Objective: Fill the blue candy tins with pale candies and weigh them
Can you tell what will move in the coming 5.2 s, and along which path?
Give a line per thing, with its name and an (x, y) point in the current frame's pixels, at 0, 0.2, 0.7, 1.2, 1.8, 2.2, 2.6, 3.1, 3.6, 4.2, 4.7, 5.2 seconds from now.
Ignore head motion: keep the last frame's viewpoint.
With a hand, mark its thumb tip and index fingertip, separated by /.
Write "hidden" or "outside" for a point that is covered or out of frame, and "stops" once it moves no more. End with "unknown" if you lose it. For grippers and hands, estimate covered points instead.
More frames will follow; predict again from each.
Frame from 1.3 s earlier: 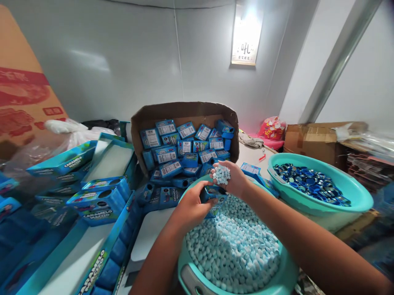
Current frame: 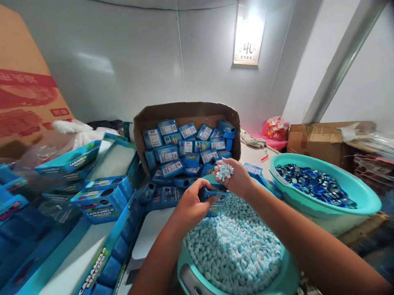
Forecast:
blue candy tins: (213, 202) (214, 201) (213, 201) (212, 199) (212, 198) (210, 195) (208, 194) (210, 197) (211, 199) (210, 197) (208, 194) (205, 193)
handful of pale candies: (224, 171) (225, 172) (225, 171) (224, 172) (222, 176) (221, 180) (219, 180) (220, 179) (218, 182) hidden hidden hidden
left hand: (216, 196)/(211, 191) (216, 196)/(211, 191) (216, 195)/(210, 190) (215, 195)/(209, 190) (215, 194)/(208, 189) (212, 192)/(205, 187) (212, 192)/(205, 189) (213, 191)/(201, 187) (213, 191)/(200, 189) (214, 192)/(202, 190) (212, 190)/(200, 188) (209, 187)/(198, 185)
right hand: (222, 160)/(219, 162) (222, 160)/(219, 162) (221, 159)/(220, 163) (222, 158)/(222, 164) (222, 158)/(221, 165) (222, 158)/(219, 166) (222, 158)/(218, 166) (223, 157)/(219, 164) (222, 158)/(218, 166) (221, 158)/(217, 166) (218, 160)/(214, 170) (218, 163)/(213, 177)

